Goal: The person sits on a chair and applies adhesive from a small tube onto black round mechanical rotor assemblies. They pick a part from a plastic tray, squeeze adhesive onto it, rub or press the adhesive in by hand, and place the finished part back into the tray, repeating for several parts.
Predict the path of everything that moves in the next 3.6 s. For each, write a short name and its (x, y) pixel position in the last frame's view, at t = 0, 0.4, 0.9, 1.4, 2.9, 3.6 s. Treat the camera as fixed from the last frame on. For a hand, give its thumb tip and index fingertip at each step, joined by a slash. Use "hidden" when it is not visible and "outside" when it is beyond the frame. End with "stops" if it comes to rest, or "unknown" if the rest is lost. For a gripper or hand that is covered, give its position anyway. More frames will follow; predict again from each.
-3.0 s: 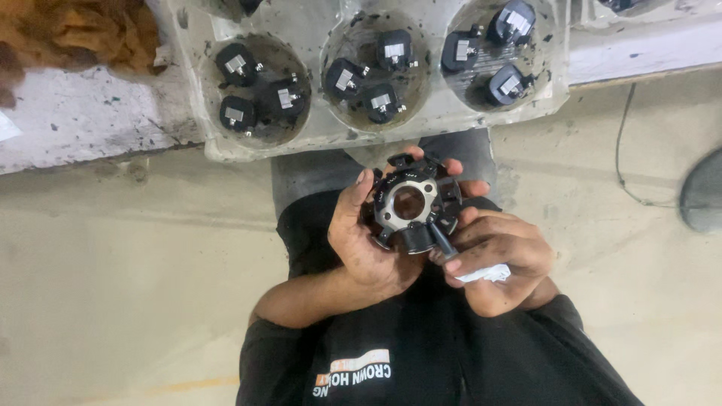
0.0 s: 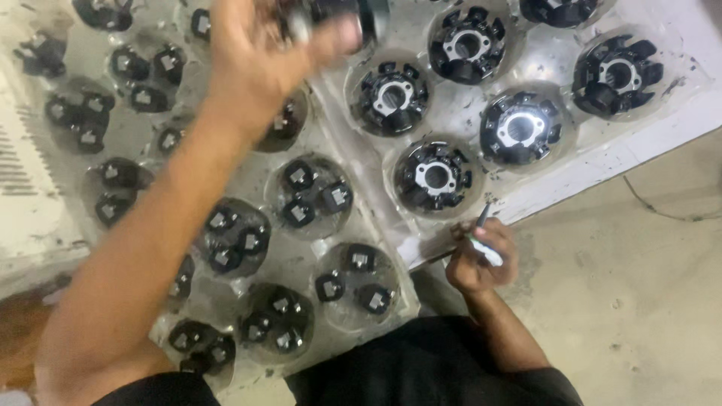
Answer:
small white adhesive tube with dark nozzle: (482, 242) (423, 360) outside outside outside outside
black round rotor assembly with metal hub: (333, 19) (250, 365) outside outside outside outside
left hand: (352, 102)/outside outside/(245, 300) outside outside outside/(299, 394) (267, 400)/(308, 378)
right hand: (475, 236)/(484, 227) (429, 356)/(417, 346) outside outside outside outside

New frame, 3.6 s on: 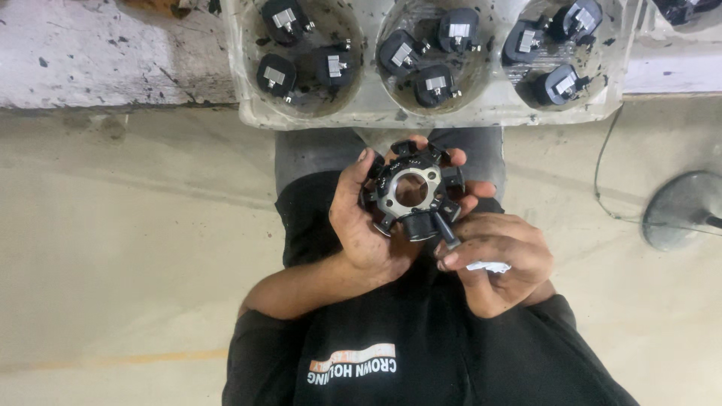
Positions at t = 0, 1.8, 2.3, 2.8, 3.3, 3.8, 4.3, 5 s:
small white adhesive tube with dark nozzle: (467, 259) (682, 115) (624, 129) (680, 147) (646, 166) (617, 160) (537, 183) (505, 234)
black round rotor assembly with metal hub: hidden hidden hidden outside (558, 164) (523, 190) (424, 121) (464, 141)
right hand: (461, 248)/(453, 255) (673, 113)/(683, 95) (616, 131)/(625, 116) (669, 146)/(681, 134) (633, 165)/(660, 157) (597, 163)/(618, 150) (526, 183)/(537, 168) (501, 233)/(491, 223)

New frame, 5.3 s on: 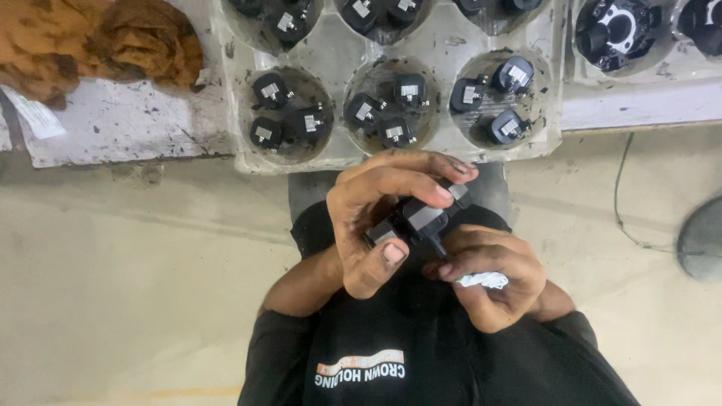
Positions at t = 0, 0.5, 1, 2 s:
small white adhesive tube with dark nozzle: (467, 276) (473, 271) (470, 276) (480, 269)
black round rotor assembly with metal hub: (420, 214) (430, 213) (424, 208) (416, 198)
left hand: (394, 244)/(436, 191) (406, 241)/(449, 190) (398, 227)/(444, 184) (369, 167)/(423, 150)

